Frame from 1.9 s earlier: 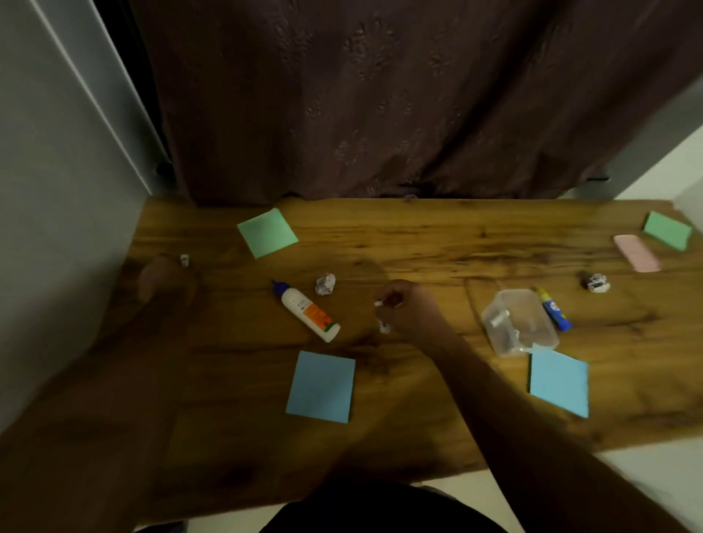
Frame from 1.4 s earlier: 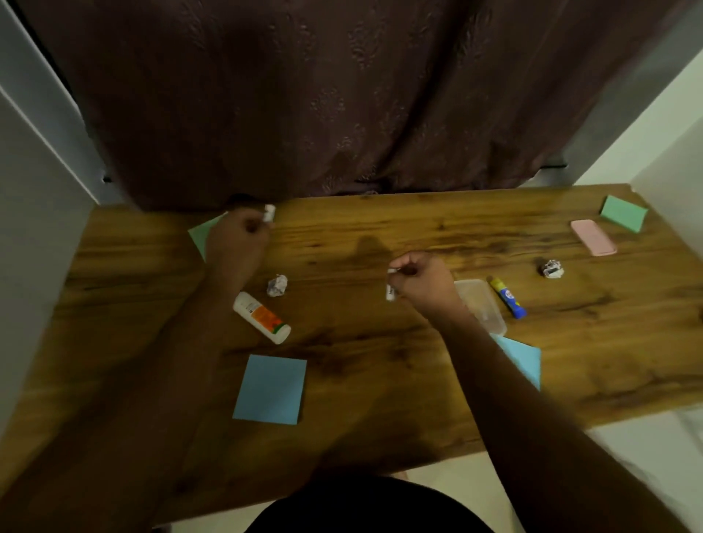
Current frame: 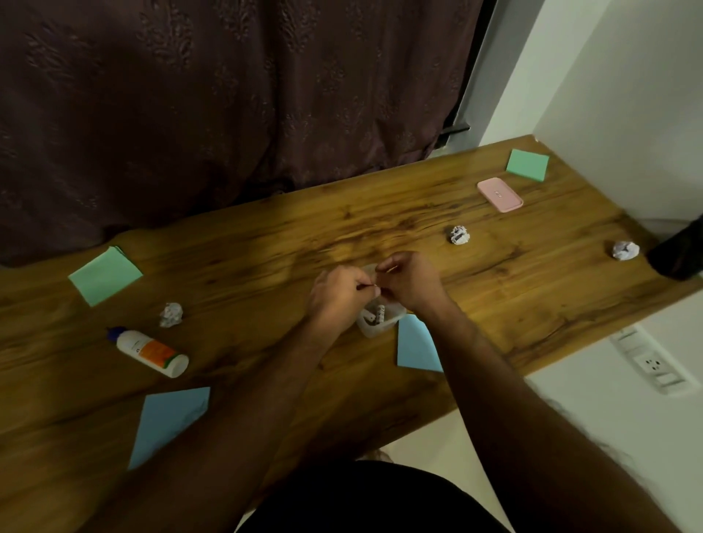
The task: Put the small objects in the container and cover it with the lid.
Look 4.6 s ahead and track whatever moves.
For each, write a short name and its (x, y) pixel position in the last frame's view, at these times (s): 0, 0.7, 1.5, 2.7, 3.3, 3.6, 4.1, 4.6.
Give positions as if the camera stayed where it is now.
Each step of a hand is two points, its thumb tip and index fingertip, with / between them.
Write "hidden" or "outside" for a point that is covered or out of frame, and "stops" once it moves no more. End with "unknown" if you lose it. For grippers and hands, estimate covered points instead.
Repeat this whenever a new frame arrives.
pink lid: (500, 194) (500, 194) (500, 194) (503, 192) (499, 189) (451, 195) (367, 279) (372, 295)
left hand: (377, 284)/(375, 285) (344, 277)/(350, 276) (457, 235)/(454, 226) (508, 186)/(486, 189) (495, 182)/(477, 180) (442, 197)/(434, 184) (356, 284)/(346, 270) (360, 303)/(348, 284)
right hand: (375, 278)/(379, 273) (386, 263)/(376, 267) (476, 229)/(479, 227) (524, 190)/(529, 181) (520, 190)/(518, 186) (474, 200)/(470, 192) (389, 284)/(383, 268) (396, 294)/(385, 278)

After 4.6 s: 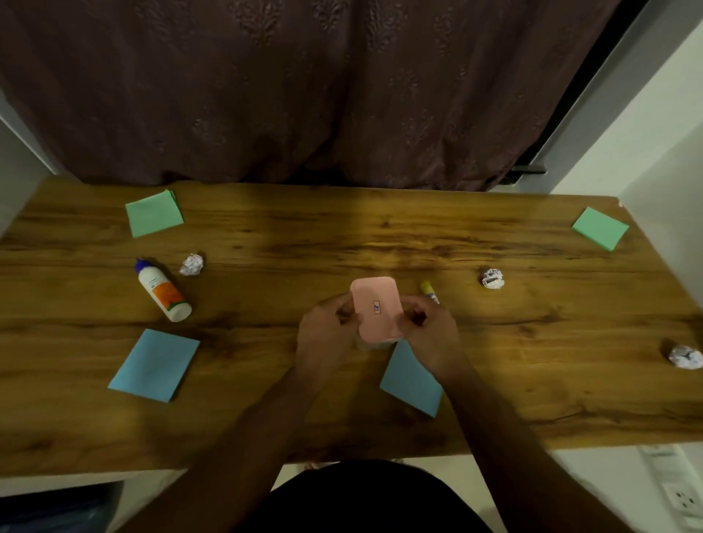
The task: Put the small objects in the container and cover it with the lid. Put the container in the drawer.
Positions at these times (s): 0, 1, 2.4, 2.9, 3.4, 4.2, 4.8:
wooden drawer: hidden hidden hidden hidden (590, 463) (590, 463) (576, 462)
left hand: (359, 312)/(356, 291) (350, 268)/(354, 286) (372, 285)/(358, 270) (448, 365)/(461, 375) (505, 479)/(530, 497) (440, 445)/(459, 421) (435, 447)/(452, 423)
right hand: (400, 316)/(395, 296) (391, 267)/(384, 286) (390, 266)/(385, 286) (519, 354)/(516, 367) (609, 464)/(589, 484) (617, 440)/(554, 422) (619, 439)/(559, 423)

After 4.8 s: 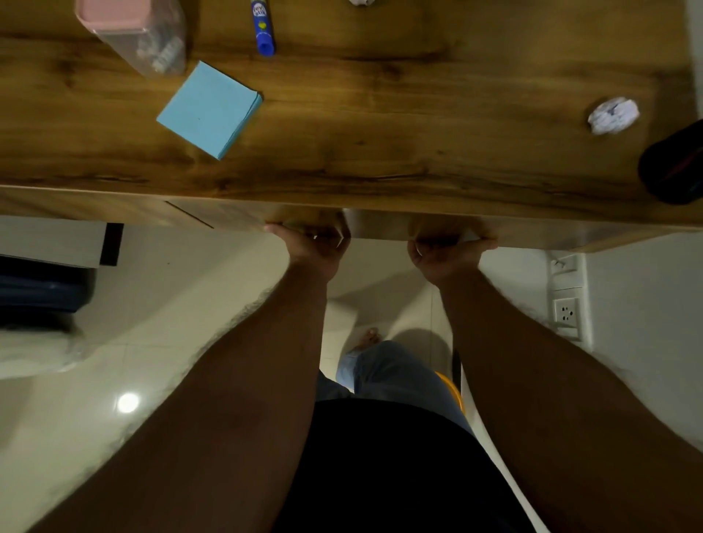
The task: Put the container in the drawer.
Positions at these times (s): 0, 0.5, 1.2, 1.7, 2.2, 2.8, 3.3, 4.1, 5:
pink lid: (113, 11) (113, 11) (113, 11) (113, 11) (113, 11) (113, 11) (113, 11) outside (251, 57)
clear plastic container: (148, 44) (148, 44) (148, 44) (148, 44) (148, 44) (148, 44) (148, 44) (120, 40) (273, 137)
wooden drawer: (390, 226) (403, 251) (408, 264) (391, 284) (364, 328) (365, 332) (389, 350) stops
left hand: (264, 217)/(312, 208) (267, 264)/(315, 278) (349, 275)/(336, 240) (348, 302)/(334, 284) (336, 379)/(326, 358) (342, 422)/(330, 382) (245, 270)/(249, 247) outside/(93, 15) (262, 95)/(267, 85)
right hand: (495, 235)/(445, 223) (481, 273)/(438, 282) (372, 282)/(389, 252) (381, 299)/(393, 293) (375, 372)/(387, 356) (353, 411)/(380, 374) (270, 286)/(298, 256) outside/(179, 4) (308, 90)/(317, 82)

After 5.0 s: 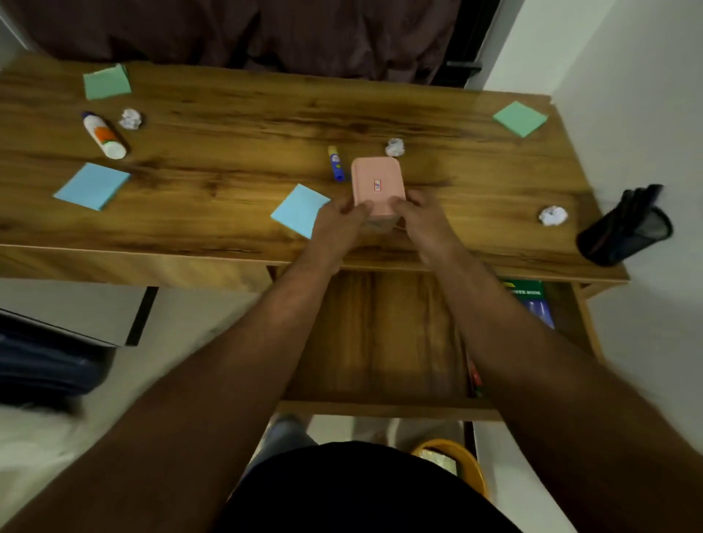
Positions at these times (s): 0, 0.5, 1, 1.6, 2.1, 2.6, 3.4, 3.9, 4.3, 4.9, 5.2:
pink lid: (378, 185) (462, 313) (471, 360) (481, 374) (496, 383) (536, 377) (536, 377) (536, 377) hidden hidden hidden
clear plastic container: (380, 220) (458, 338) (467, 375) (478, 385) (494, 394) (535, 387) (535, 387) hidden hidden hidden hidden
wooden drawer: (417, 343) (417, 343) (417, 343) (417, 343) (417, 343) (417, 343) (417, 327) (422, 299) (415, 290) (424, 299) (424, 299)
left hand: (369, 201)/(365, 197) (433, 319)/(425, 311) (436, 366)/(427, 350) (447, 385)/(430, 366) (442, 362)/(417, 348) (401, 406)/(404, 433) (362, 346)/(374, 362) (364, 260)/(368, 286) (371, 235)/(372, 267) (433, 218)/(435, 230) (445, 185)/(449, 195)
right hand: (389, 199)/(388, 195) (459, 320)/(458, 309) (463, 371)/(464, 356) (468, 378)/(464, 359) (482, 367)/(483, 358) (511, 416)/(487, 448) (498, 363)/(473, 371) (502, 275)/(470, 298) (487, 242)/(466, 262) (458, 240)/(453, 255) (512, 214)/(526, 206)

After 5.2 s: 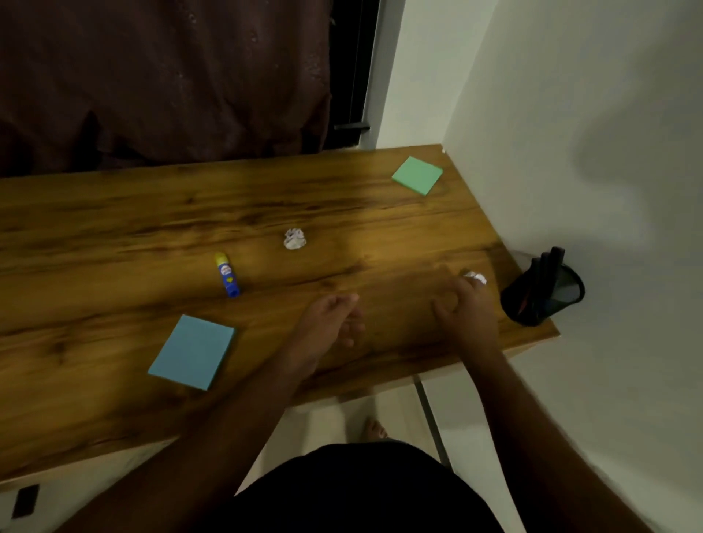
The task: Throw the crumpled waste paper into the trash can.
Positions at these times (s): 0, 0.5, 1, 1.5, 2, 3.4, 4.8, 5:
crumpled paper ball: (475, 278) (439, 274) (315, 286) (216, 318) hidden outside outside hidden
crumpled paper ball: (294, 238) (294, 238) (294, 238) (286, 244) (24, 367) outside hidden hidden
crumpled paper ball: outside outside outside outside outside outside (393, 520) outside
left hand: (353, 295)/(360, 304) (350, 266)/(370, 276) (299, 269)/(325, 270) (197, 293)/(217, 297) outside/(63, 331) outside (393, 486)/(430, 516) outside
right hand: (433, 302)/(445, 288) (438, 274)/(437, 275) (319, 288)/(305, 248) (287, 247)/(278, 233) (22, 386)/outside outside outside/(416, 493) outside

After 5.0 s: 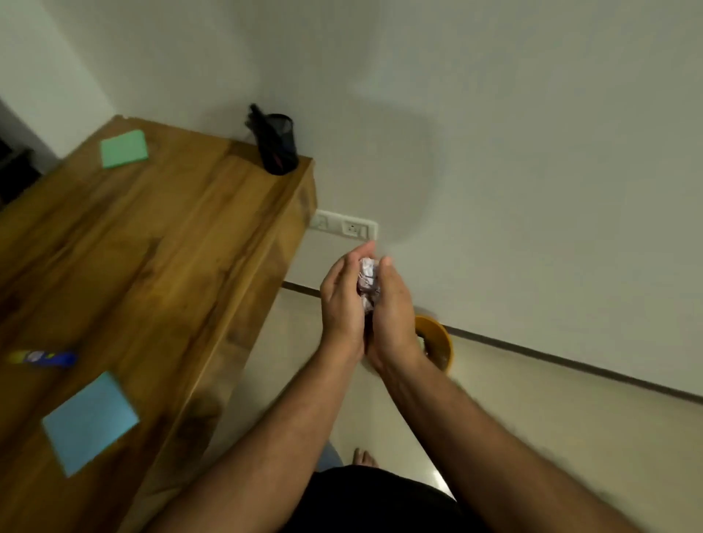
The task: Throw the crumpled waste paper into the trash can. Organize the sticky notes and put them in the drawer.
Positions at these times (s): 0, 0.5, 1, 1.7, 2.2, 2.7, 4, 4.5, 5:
crumpled paper ball: (369, 273) (448, 254) (445, 321) (428, 349) hidden hidden hidden hidden hidden
blue sticky note pad: (90, 423) hidden hidden hidden hidden hidden (74, 429) (93, 398) (79, 300)
left hand: (355, 257)/(373, 248) (421, 224)/(450, 232) (439, 311)/(445, 315) (417, 326)/(419, 338) (418, 323)/(416, 336) (418, 260)/(428, 276) (9, 451)/(21, 451) (44, 409)/(53, 405) (30, 310)/(22, 301)
right hand: (375, 252)/(354, 260) (452, 256)/(445, 259) (449, 323)/(441, 320) (433, 347)/(424, 347) (450, 360)/(441, 357) (480, 288)/(459, 292) (82, 391)/(104, 381) (85, 347)/(93, 353) (93, 286)/(91, 282)

